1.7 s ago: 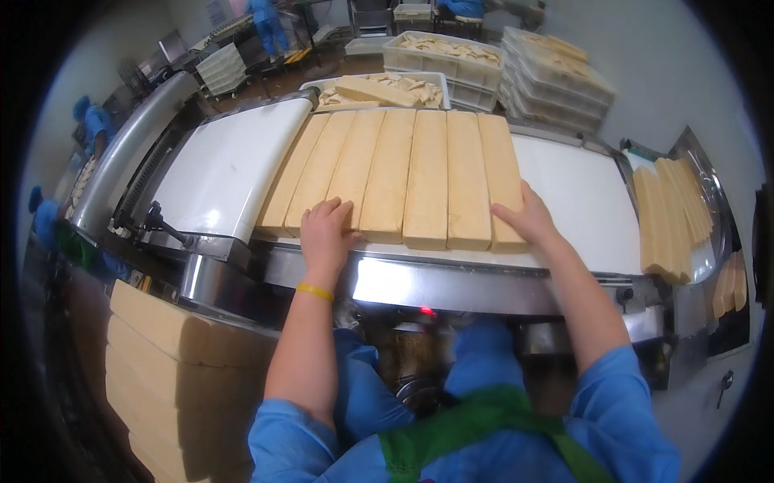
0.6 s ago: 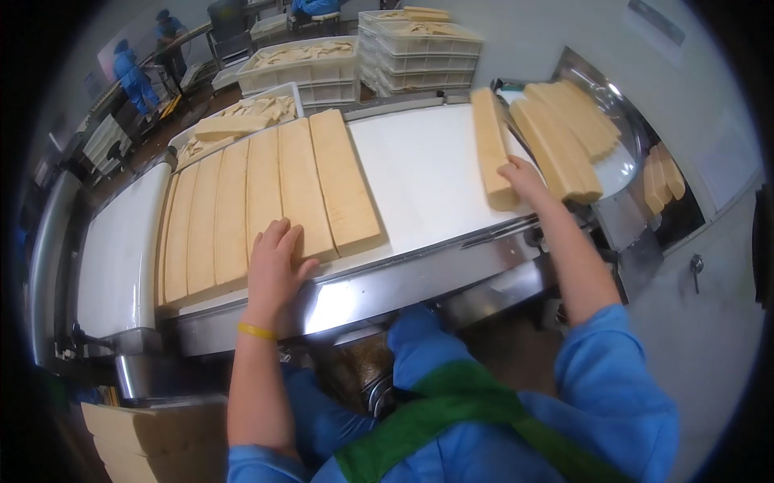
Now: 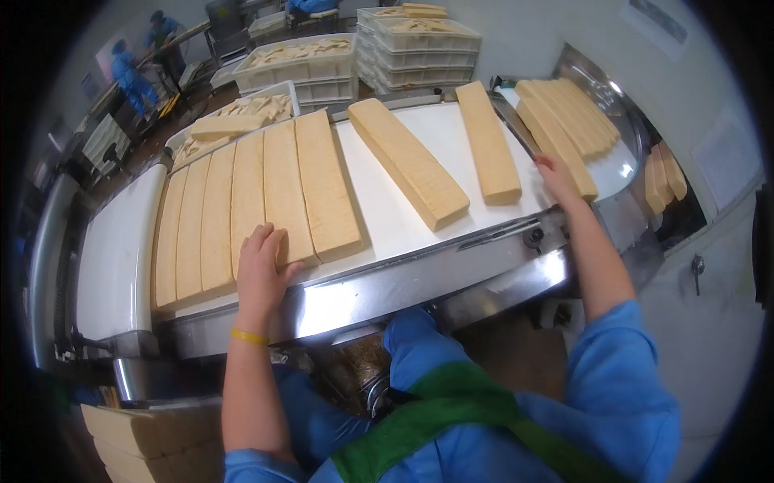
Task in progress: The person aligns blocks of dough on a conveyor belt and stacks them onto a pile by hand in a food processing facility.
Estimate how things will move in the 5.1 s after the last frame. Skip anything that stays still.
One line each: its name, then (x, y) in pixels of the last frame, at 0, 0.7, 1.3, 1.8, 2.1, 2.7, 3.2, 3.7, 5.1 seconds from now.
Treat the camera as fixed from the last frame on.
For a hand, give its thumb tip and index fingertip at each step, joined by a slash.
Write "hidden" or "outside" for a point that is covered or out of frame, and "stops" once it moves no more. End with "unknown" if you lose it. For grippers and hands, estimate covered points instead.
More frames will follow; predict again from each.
long beige dough block: (409, 163) (409, 163) (374, 171) (316, 189) (305, 190) stops
long beige dough block: (489, 142) (489, 142) (422, 158) (358, 178) (344, 181) stops
long beige dough block: (556, 147) (513, 144) (439, 148) (369, 168) (372, 175) stops
long beige dough block: hidden (525, 124) (525, 124) (525, 124) (525, 124) (527, 138) (500, 149) (411, 156) (365, 174)
long beige dough block: hidden (539, 127) (539, 127) (539, 127) (539, 127) (539, 127) (539, 127) (539, 127) (520, 140)
left hand: (296, 266)/(281, 233) (291, 268)/(271, 237) (288, 270)/(265, 239) (311, 268)/(291, 231) (332, 254)/(316, 223) (322, 258)/(305, 225) (316, 260)/(297, 228) (311, 261)/(291, 229) (308, 264)/(287, 224)
right hand: (536, 167)/(543, 155) (521, 166)/(529, 152) (473, 191)/(477, 155) (411, 228)/(419, 178) (445, 173)/(455, 147) (561, 176)/(572, 161) (540, 167)/(541, 167) (430, 187)/(446, 171) (539, 174)/(546, 165)

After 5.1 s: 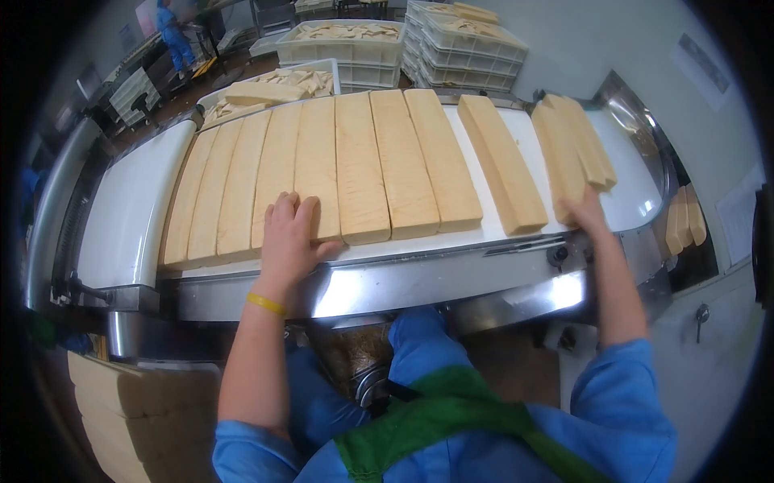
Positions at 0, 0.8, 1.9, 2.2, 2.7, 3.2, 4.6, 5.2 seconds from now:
long beige dough block: (502, 163) (464, 158) (446, 159) stops
long beige dough block: (559, 157) (494, 152) (480, 155) stops
long beige dough block: (579, 141) (579, 141) (513, 150) (505, 150) stops
long beige dough block: (594, 140) (594, 140) (594, 140) (566, 140) (580, 164) (525, 149) hidden hidden
left hand: (331, 244)/(316, 200) (337, 243)/(323, 200) (339, 244)/(333, 203) (339, 243)/(333, 203) (331, 245)/(324, 205) (324, 246)/(316, 212) (290, 254)/(280, 252) (280, 255)/(265, 251)
right hand: (571, 194)/(578, 186) (506, 207)/(519, 167) (524, 196)/(532, 173) (573, 176)/(593, 170) (594, 192)/(601, 191) (542, 190)/(551, 170) (378, 349)/(385, 345) (312, 313)/(317, 308)

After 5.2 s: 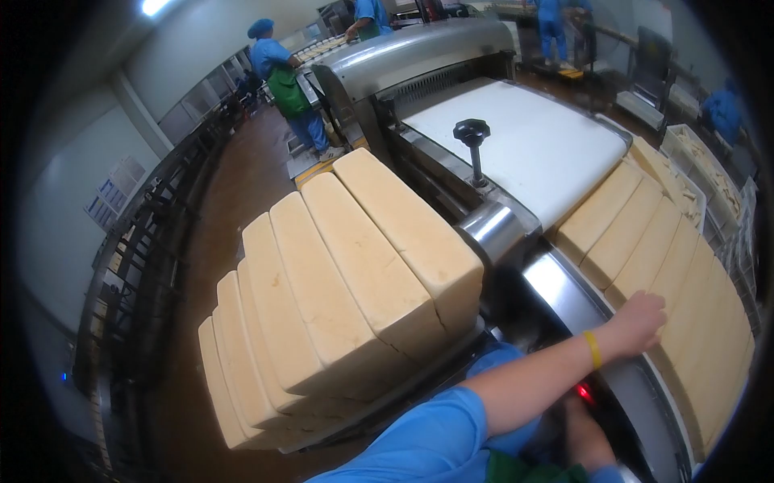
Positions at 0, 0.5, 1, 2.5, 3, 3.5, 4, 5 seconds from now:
left hand: (656, 341)/(654, 328) (653, 346)/(653, 332) (649, 351)/(660, 335) (649, 356)/(668, 340) (648, 357)/(665, 341) stops
right hand: (552, 360)/(555, 360) (543, 396)/(545, 392) (528, 451)/(531, 449) stops

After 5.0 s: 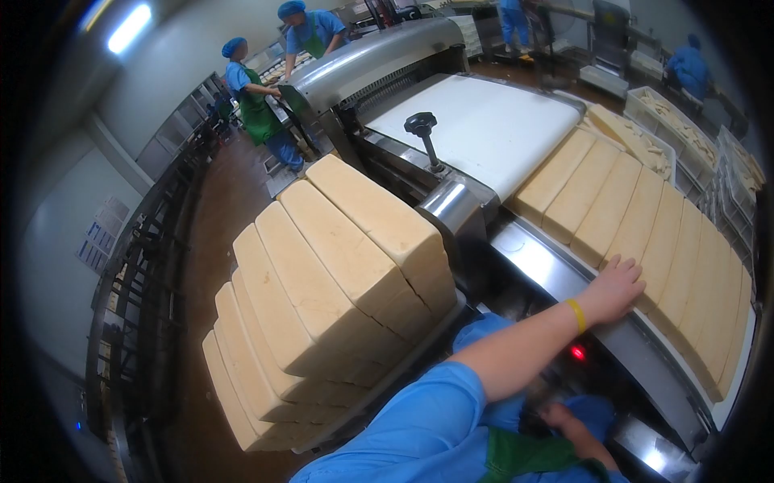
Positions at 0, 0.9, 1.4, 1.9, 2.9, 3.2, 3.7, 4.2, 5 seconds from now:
left hand: (628, 308)/(639, 287) (631, 307)/(636, 288) (630, 306)/(638, 287) (629, 304)/(637, 285) (633, 298)/(648, 277) (638, 299)/(655, 277) (638, 299)/(655, 279) (640, 298)/(657, 277) (651, 298)/(661, 275)
right hand: (538, 417)/(540, 413) (540, 318)/(544, 320) (543, 332)/(546, 331) (543, 417)/(547, 413) unknown

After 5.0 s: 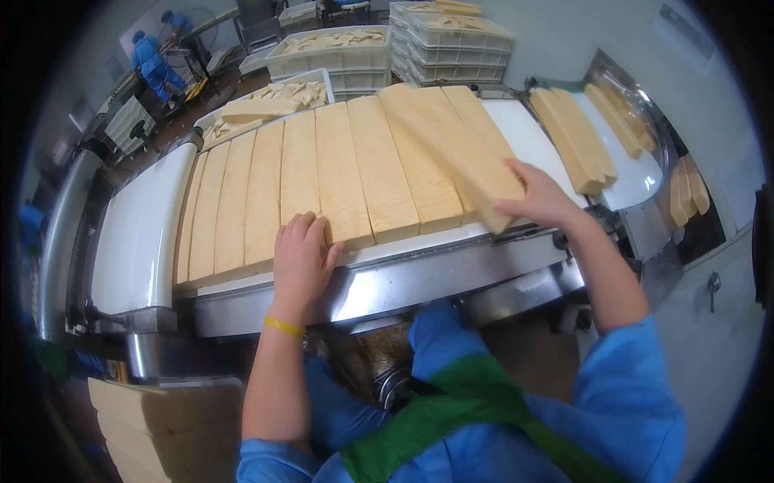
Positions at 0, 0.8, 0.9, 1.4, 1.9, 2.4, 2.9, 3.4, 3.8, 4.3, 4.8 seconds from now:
long beige dough block: (452, 155) (356, 192) (358, 190) (365, 190) (351, 193) (322, 202) (276, 225) (208, 455) hidden hidden outside
long beige dough block: (566, 140) (486, 129) (435, 145) (395, 167) (395, 167) (363, 178) (344, 194) (297, 355) outside outside outside
long beige dough block: (587, 135) (587, 135) (587, 135) (563, 133) (558, 140) (404, 153) (385, 177) (321, 363) outside outside outside
left hand: (334, 245)/(322, 217) (339, 200)/(295, 196) (345, 198)/(294, 194) (343, 199)/(323, 171) (337, 206)/(319, 184) (301, 210)/(288, 190) (259, 213)/(277, 204) (234, 393)/(262, 374) outside unknown
right hand: (506, 186)/(513, 166) (504, 182)/(517, 156) (477, 193)/(485, 162) (574, 162)/(593, 156) (551, 162)/(565, 165) (440, 163)/(437, 158) (425, 175)/(409, 166) (419, 363)/(380, 316) outside/(218, 461) outside outside

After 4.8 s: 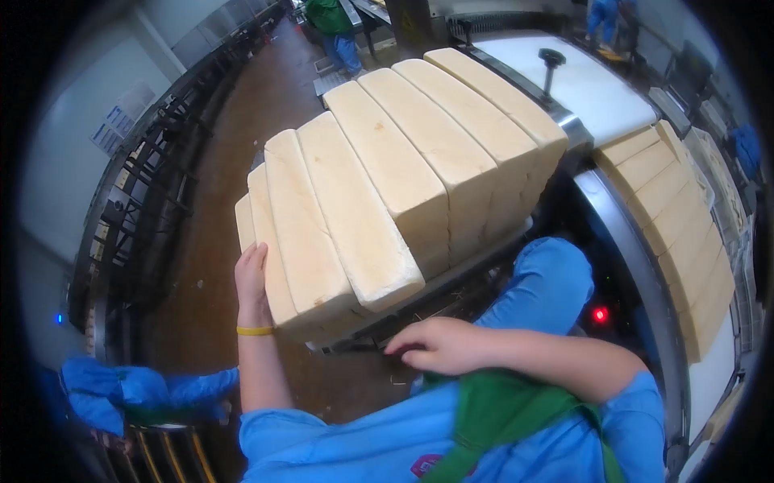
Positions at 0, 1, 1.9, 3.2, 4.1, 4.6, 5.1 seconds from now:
long beige dough block: (267, 242) (298, 205) (295, 205) hidden hidden hidden hidden
long beige dough block: (306, 223) (338, 184) (340, 182) hidden hidden hidden hidden
long beige dough block: hidden hidden hidden hidden (736, 353) (720, 306) (720, 306)
left hand: (259, 243)/(268, 234) (327, 282)/(295, 236) (320, 313)/(281, 250) (612, 274)/(625, 258) (679, 295)/(695, 283) (680, 297)/(698, 284) (683, 317)/(703, 294)
right hand: (407, 351)/(387, 342) (372, 290)/(369, 292) (462, 337)/(462, 330) (688, 285)/(692, 278) (716, 334)/(725, 331) (724, 335)/(731, 334) (709, 377)/(713, 382)

